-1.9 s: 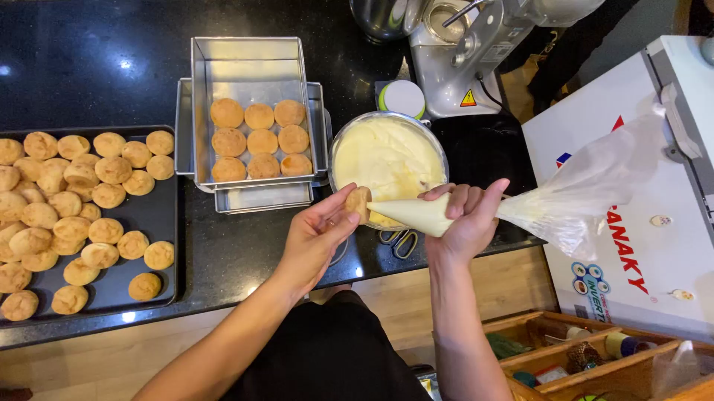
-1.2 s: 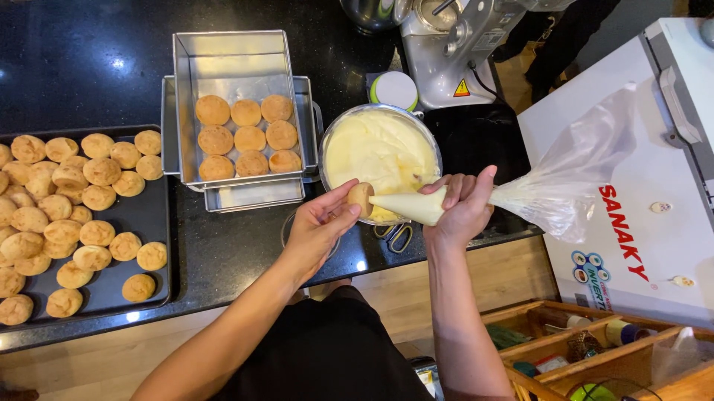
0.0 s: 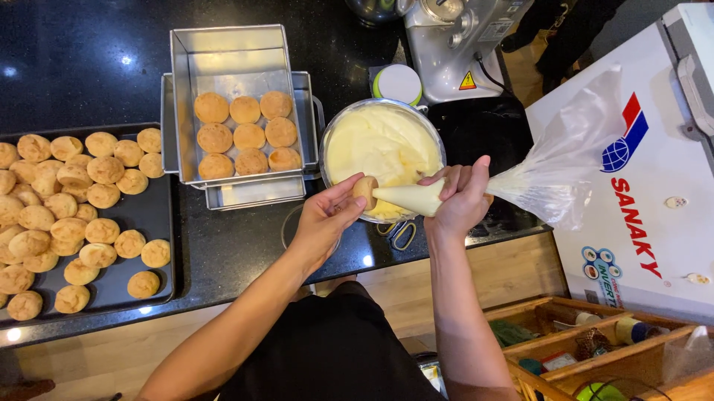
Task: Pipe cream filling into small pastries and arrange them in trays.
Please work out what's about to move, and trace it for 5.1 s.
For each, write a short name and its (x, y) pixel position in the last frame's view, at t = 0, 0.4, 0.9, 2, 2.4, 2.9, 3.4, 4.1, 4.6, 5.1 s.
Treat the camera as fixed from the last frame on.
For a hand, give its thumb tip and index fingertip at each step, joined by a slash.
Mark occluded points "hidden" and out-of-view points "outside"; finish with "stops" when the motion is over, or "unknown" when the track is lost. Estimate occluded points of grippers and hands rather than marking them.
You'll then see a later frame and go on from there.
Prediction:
clear piping bag of cream: (493, 187) (493, 188) (498, 188) (507, 194) (535, 217) (551, 237) (553, 237) (539, 228) (520, 232) (525, 251)
small round golden pastry: (365, 193) (365, 192) (368, 190) (377, 190) (380, 187) (393, 193) (404, 222) (387, 192) stops
left hand: (362, 202)/(363, 176) (363, 202)/(363, 176) (365, 201)/(365, 173) (382, 202)/(378, 177) (387, 198)/(385, 176) (397, 208)/(403, 183) (398, 233)/(418, 211) (387, 199)/(387, 178) (382, 191)/(384, 182) (395, 204)/(390, 180)
right hand: (490, 157)/(462, 197) (487, 160)/(462, 200) (494, 161)/(469, 197) (507, 170)/(478, 200) (541, 195)/(510, 215) (558, 214)/(526, 232) (557, 214)/(526, 234) (539, 205)/(512, 225) (519, 210)/(493, 223) (532, 232)/(497, 239)

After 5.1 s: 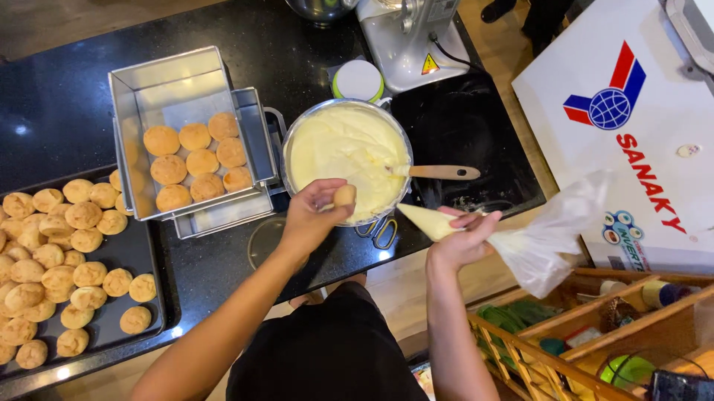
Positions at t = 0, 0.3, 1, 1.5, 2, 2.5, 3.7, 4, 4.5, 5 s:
clear piping bag of cream: (496, 237) (503, 231) (487, 217) (427, 161) (301, 120) (388, 117) (465, 195) (460, 219) (448, 219) (424, 226)
small round golden pastry: (344, 197) (365, 217) (186, 95) (202, 107) stops
small round golden pastry: (58, 277) (58, 277) (58, 277) (58, 277) (58, 277) (58, 277) (57, 272) (65, 252) (307, 217) (309, 221)
left hand: (350, 207)/(345, 184) (359, 232)/(369, 201) (200, 104)/(184, 82) (207, 99)/(197, 69) (293, 91)/(345, 123) (376, 119)/(403, 158) (46, 281)/(28, 272) (29, 257)/(16, 262) (254, 228)/(271, 209) (275, 228)/(291, 212)
right hand: (501, 216)/(467, 227) (510, 207)/(476, 220) (490, 190)/(461, 213) (403, 138)/(393, 165) (321, 150)/(307, 151) (371, 142)/(380, 158) (459, 171)/(431, 192) (451, 195)/(423, 212) (445, 193)/(412, 220) (413, 191)/(386, 230)

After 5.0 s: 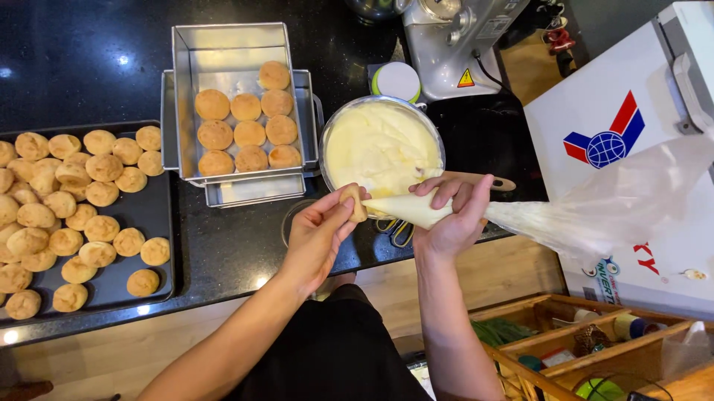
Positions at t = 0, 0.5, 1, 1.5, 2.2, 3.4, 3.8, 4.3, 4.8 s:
clear piping bag of cream: (500, 214) (497, 204) (496, 200) (498, 202) (502, 203) (535, 220) (537, 224) (531, 216) (520, 200)
small round golden pastry: (355, 203) (363, 206) (367, 205) (371, 204) (373, 204) (389, 199) (399, 218) (235, 72) (242, 87)
left hand: (346, 201)/(358, 188) (358, 204)/(371, 194) (362, 200)/(375, 194) (363, 199)/(375, 193) (364, 198)/(376, 192) (390, 216)/(394, 181) (385, 234)/(408, 212) (241, 93)/(232, 53) (256, 97)/(244, 55)
right hand: (495, 181)/(458, 214) (489, 168)/(458, 207) (487, 165)/(457, 205) (486, 167)/(460, 205) (492, 170)/(464, 206) (536, 192)/(507, 211) (533, 196)/(505, 214) (529, 188)/(500, 212) (528, 176)/(501, 200)

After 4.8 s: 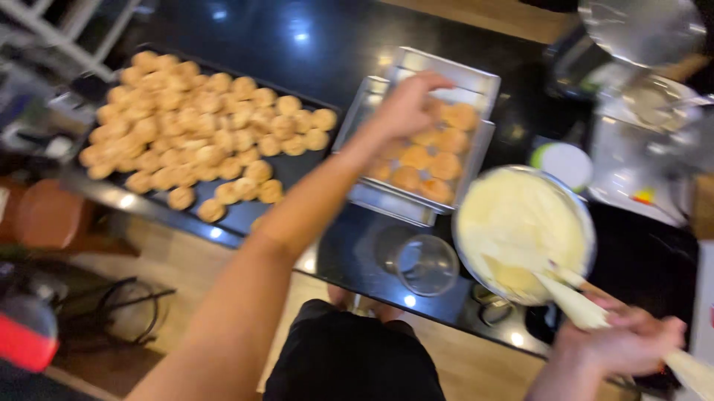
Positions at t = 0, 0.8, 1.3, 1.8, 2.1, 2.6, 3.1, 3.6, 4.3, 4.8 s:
clear piping bag of cream: (658, 351) (588, 278) (591, 273) (572, 264) (570, 275) (580, 289) (598, 283) (646, 335) (650, 332) (650, 327)
small round golden pastry: (209, 155) (209, 155) (209, 155) (209, 155) (209, 155) (225, 135) (424, 221) (470, 261) (489, 264) (497, 264)
left hand: (440, 123)/(453, 86) (233, 194)/(222, 188) (206, 199)/(188, 197) (212, 157)/(191, 151) (209, 156)/(192, 146) (237, 137)/(226, 129) (402, 217)/(419, 201) (468, 279)/(476, 246) (488, 282)/(491, 248) (498, 282)/(499, 251)
right hand: (682, 332)/(633, 338) (635, 273)/(620, 296) (638, 269)/(621, 291) (631, 259)/(606, 286) (637, 265)/(604, 290) (639, 277)/(605, 304) (593, 239)/(552, 271) (657, 292)/(589, 316) (649, 286)/(597, 309) (649, 285)/(599, 309)

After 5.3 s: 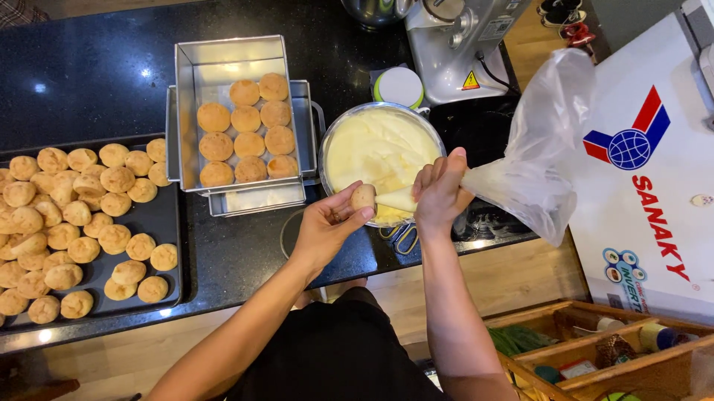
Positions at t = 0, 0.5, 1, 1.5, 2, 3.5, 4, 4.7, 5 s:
clear piping bag of cream: (480, 180) (491, 186) (496, 186) (497, 186) (471, 169) (517, 193) (520, 198) (546, 214) (549, 227)
small round golden pastry: (364, 198) (369, 196) (375, 198) (377, 204) (359, 202) (393, 194) (399, 195) (392, 197) (394, 199)
left hand: (368, 213)/(362, 184) (377, 220)/(368, 180) (378, 214)/(373, 185) (380, 217)/(373, 187) (365, 217)/(359, 187) (392, 207)/(387, 181) (401, 211)/(397, 181) (393, 216)/(392, 183) (395, 218)/(399, 185)
right hand: (460, 149)/(447, 182) (476, 152)/(455, 185) (485, 156)/(457, 195) (480, 155)/(464, 181) (453, 142)/(440, 174) (499, 163)/(474, 198) (504, 167)/(478, 197) (538, 181)/(508, 213) (540, 196)/(513, 220)

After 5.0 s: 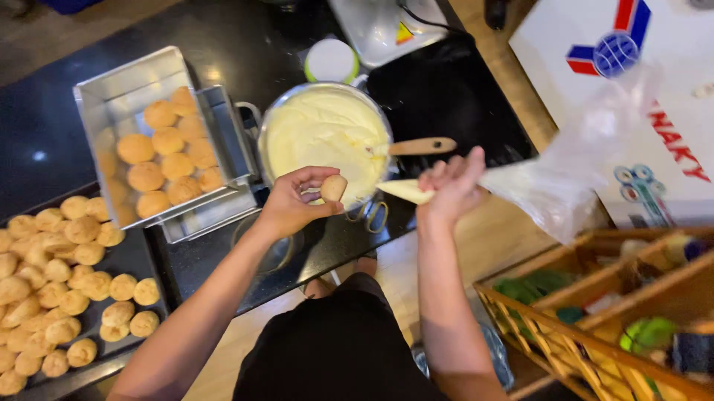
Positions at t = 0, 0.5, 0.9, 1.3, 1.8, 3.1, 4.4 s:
clear piping bag of cream: (496, 180) (482, 189) (445, 176) (324, 101) (263, 93) (269, 257) (260, 273)
small round golden pastry: (332, 188) (132, 97) (146, 119) (122, 132) stops
left hand: (339, 207)/(338, 173) (154, 109)/(127, 85) (145, 117)/(126, 104) (206, 145)/(202, 101) (264, 63)/(322, 92) (281, 289)/(226, 234) (216, 278)/(222, 262)
right hand: (480, 149)/(460, 181) (468, 156)/(448, 195) (428, 143)/(412, 184) (301, 142)/(309, 151) (296, 119)/(285, 134) (259, 261)/(263, 251) (305, 264)/(305, 244)

